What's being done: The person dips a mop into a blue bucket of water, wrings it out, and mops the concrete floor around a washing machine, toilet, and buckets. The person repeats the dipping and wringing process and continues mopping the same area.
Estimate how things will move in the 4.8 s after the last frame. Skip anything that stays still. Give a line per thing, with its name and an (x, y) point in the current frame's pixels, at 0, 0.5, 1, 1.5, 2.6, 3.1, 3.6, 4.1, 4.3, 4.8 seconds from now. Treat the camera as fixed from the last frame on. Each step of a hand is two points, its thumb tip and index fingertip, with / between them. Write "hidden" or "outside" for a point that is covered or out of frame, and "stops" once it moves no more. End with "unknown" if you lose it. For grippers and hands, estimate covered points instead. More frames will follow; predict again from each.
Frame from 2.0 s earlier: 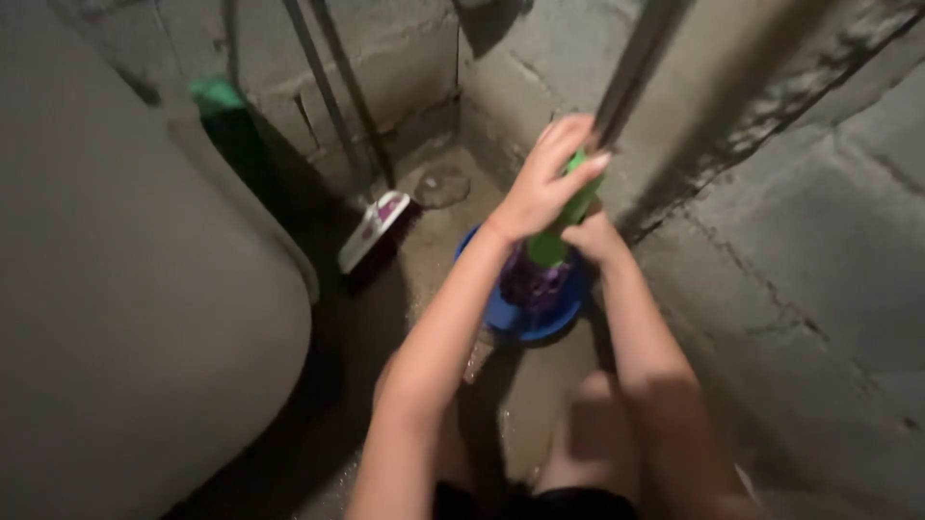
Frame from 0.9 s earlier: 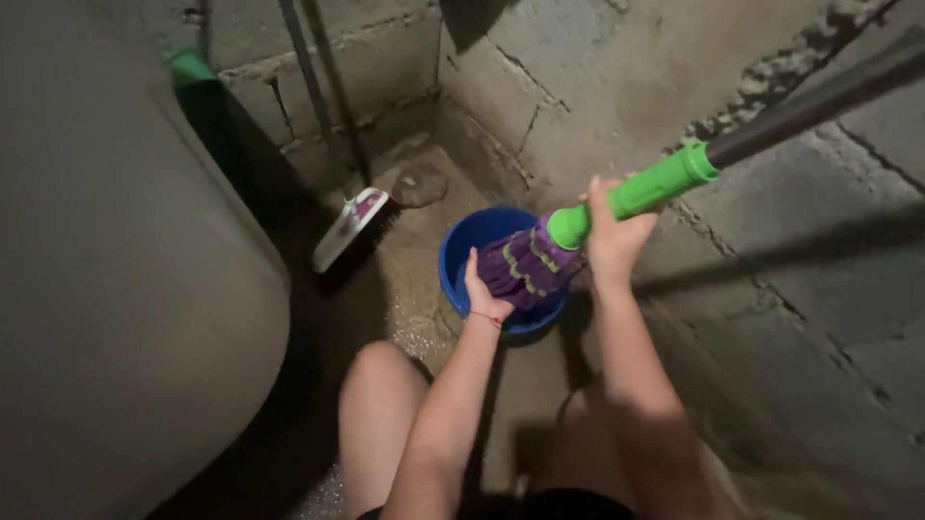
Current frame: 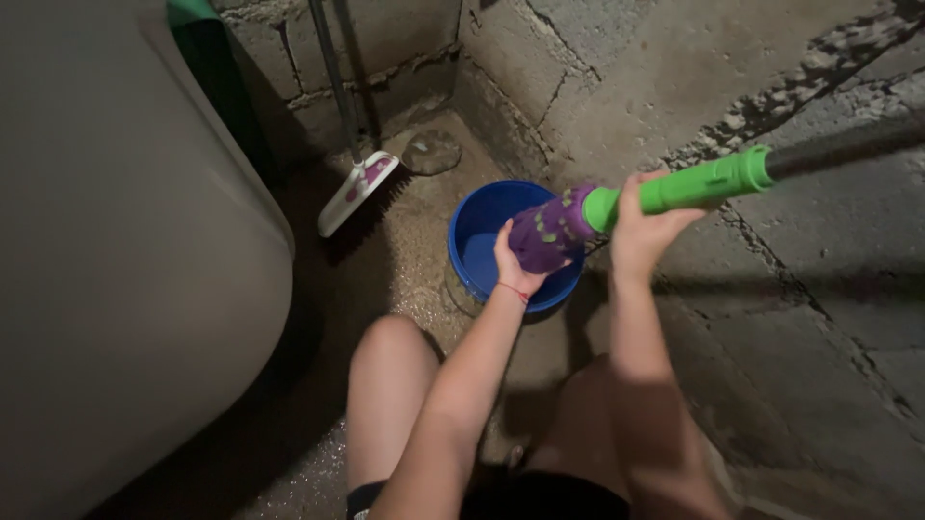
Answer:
mop with purple head and green grips: (723, 176) (665, 164) (680, 130) (665, 114) (706, 131) (710, 112) (726, 135) (726, 133) (731, 129) (766, 126)
left hand: (508, 221)/(541, 212) (524, 240)/(549, 239) (532, 194)/(565, 191) (537, 179)/(564, 164) (532, 171)/(546, 166) (555, 165)/(577, 174) (554, 178)/(569, 180) (553, 184)/(558, 189) (559, 184)/(564, 191) (579, 179)/(599, 187)
right hand: (638, 183)/(706, 173) (604, 206)/(658, 175) (609, 178)/(640, 139) (597, 113)/(629, 97) (630, 113)/(643, 116) (622, 135)/(648, 99) (636, 123)/(652, 123) (637, 136)/(653, 141) (629, 161)/(654, 132) (653, 137)/(668, 131)

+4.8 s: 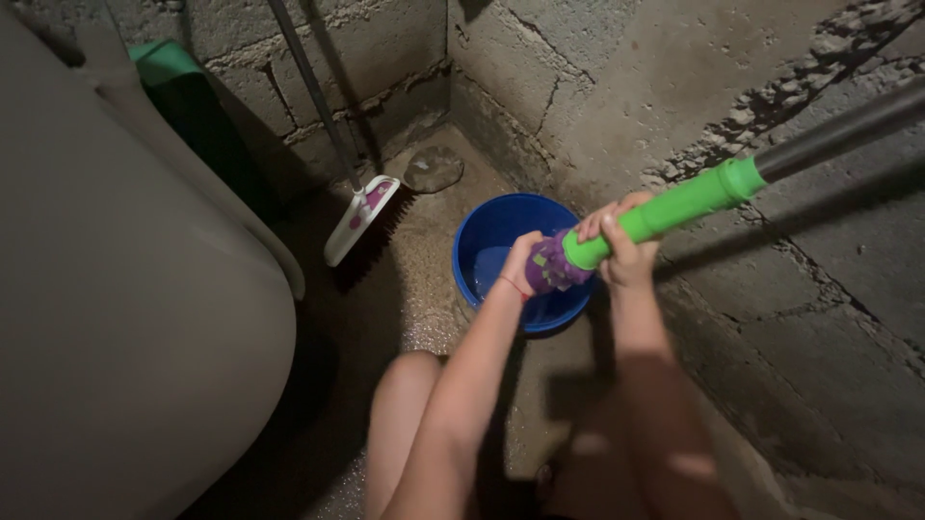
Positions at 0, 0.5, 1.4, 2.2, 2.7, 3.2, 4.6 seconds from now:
mop with purple head and green grips: (730, 182) (718, 217) (715, 164) outside (387, 364) (421, 437) outside
left hand: (546, 234)/(567, 241) (531, 236)/(532, 235) (544, 194)/(547, 201) outside (355, 327)/(389, 305) (324, 359)/(347, 311) outside
right hand: (600, 218)/(616, 209) (617, 207)/(630, 210) (631, 157)/(653, 151) (623, 113)/(647, 42) unknown

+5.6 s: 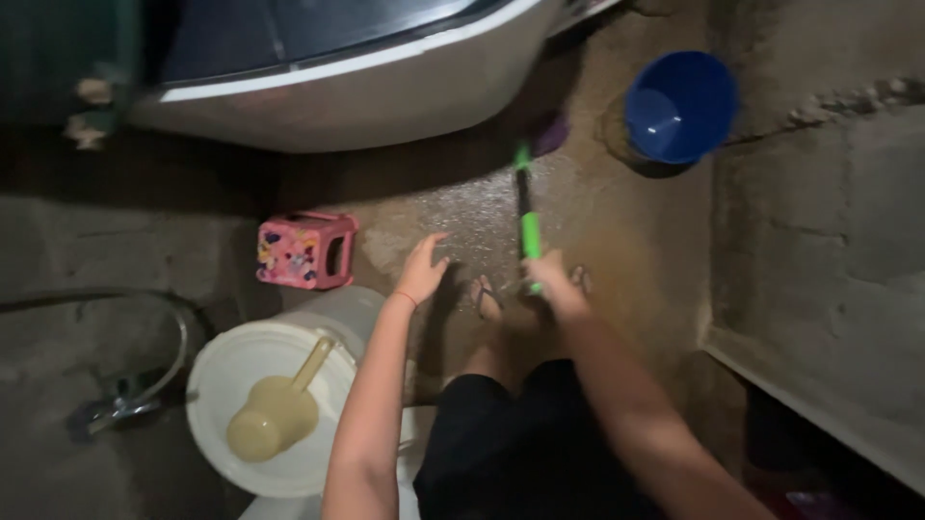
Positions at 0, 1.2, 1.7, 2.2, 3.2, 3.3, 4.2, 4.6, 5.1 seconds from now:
mop with purple head and green grips: (526, 198) (689, 240) (468, 267) (596, 255) (436, 284) (470, 289) (493, 331) (470, 350) (713, 363)
left hand: (446, 259)/(444, 234) (474, 243)/(476, 223) (474, 253)/(472, 233) (490, 255)/(488, 235) (433, 320)/(427, 301) (444, 317)/(438, 298) (445, 348)/(441, 328) (448, 357)/(447, 339) (504, 361)/(505, 339)
right hand: (522, 261)/(525, 255) (653, 289)/(652, 288) (501, 310)/(495, 293) (626, 308)/(616, 307) (483, 330)/(476, 318) (520, 331)/(513, 323) (511, 387)/(510, 375) (520, 405)/(514, 390) (690, 410)/(691, 406)

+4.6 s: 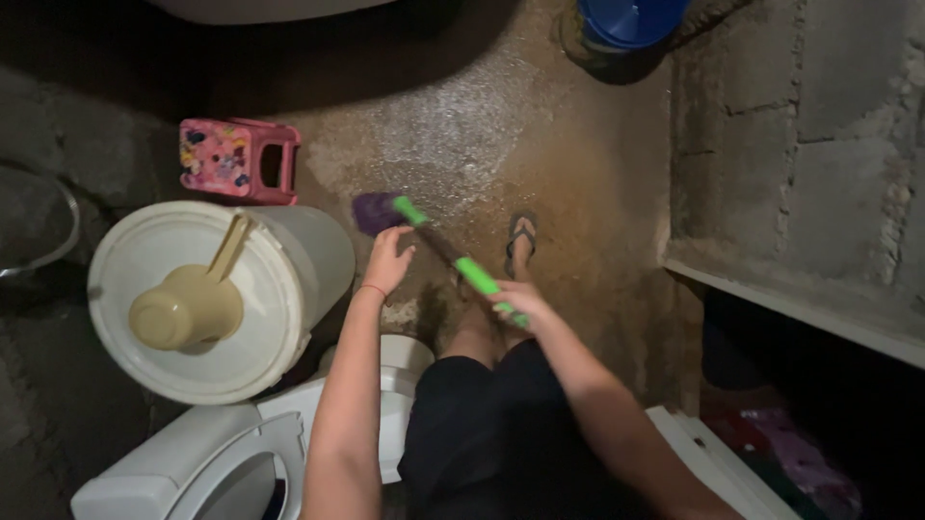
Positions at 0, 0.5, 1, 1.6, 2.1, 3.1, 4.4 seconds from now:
mop with purple head and green grips: (438, 246) (691, 244) (477, 291) (642, 256) (516, 296) (669, 281) (630, 324)
left hand: (413, 248)/(410, 229) (472, 247)/(472, 223) (486, 264)/(483, 241) (500, 270)/(496, 247) (458, 333)/(447, 311) (474, 332)/(466, 310) (440, 343)/(437, 323)
right hand: (492, 296)/(486, 284) (666, 294)/(667, 291) (510, 333)/(501, 316) (659, 311)/(658, 304) (543, 353)/(542, 348) (668, 339)/(671, 329) (613, 366)/(615, 362)

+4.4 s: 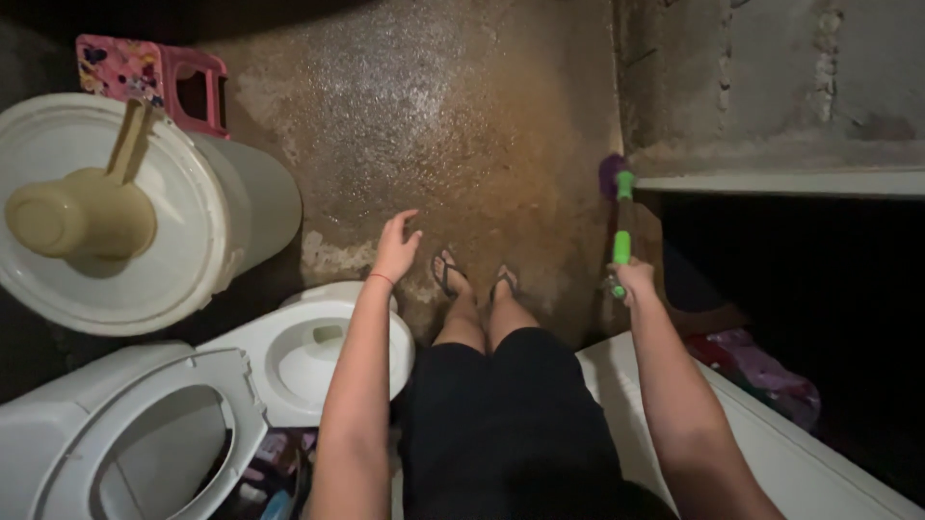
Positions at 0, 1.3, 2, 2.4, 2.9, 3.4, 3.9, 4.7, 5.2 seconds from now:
mop with purple head and green grips: (623, 218) (625, 155) (384, 161) (566, 119) (484, 124) (413, 129) (592, 56) (314, 72) outside
left hand: (418, 233)/(414, 211) (380, 207)/(373, 185) (369, 159)/(360, 138) (398, 146)/(391, 125) (381, 159)/(373, 139) (361, 136)/(353, 115) (338, 103)/(331, 82) (269, 72)/(260, 51) (284, 36)/(274, 21)
right hand: (606, 266)/(608, 262) (614, 208)/(617, 203) (446, 192)/(440, 189) (594, 174)/(593, 171) (502, 186)/(502, 177) (477, 169)/(470, 165) (577, 100)/(579, 106) (383, 104)/(382, 105) outside

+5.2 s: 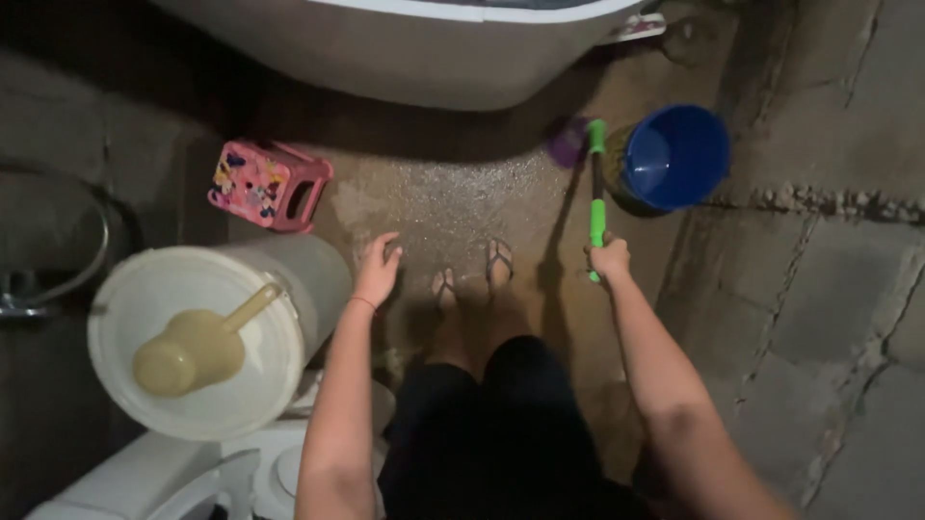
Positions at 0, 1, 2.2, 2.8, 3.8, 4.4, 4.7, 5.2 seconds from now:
mop with purple head and green grips: (597, 179) (517, 148) (443, 271) (529, 273) (655, 283) (523, 210) (571, 236) (654, 286)
left hand: (399, 252)/(395, 235) (432, 217)/(426, 200) (383, 283)/(380, 264) (407, 291)/(406, 272) (526, 257)/(530, 234) (507, 232)/(512, 207) (515, 235)/(518, 211) (534, 251)/(539, 227)
right hand: (582, 248)/(591, 237) (565, 201)/(564, 193) (491, 324)/(488, 318) (519, 343)/(524, 334) (625, 325)/(625, 317) (531, 276)/(531, 262) (589, 300)/(586, 290) (617, 342)/(620, 335)

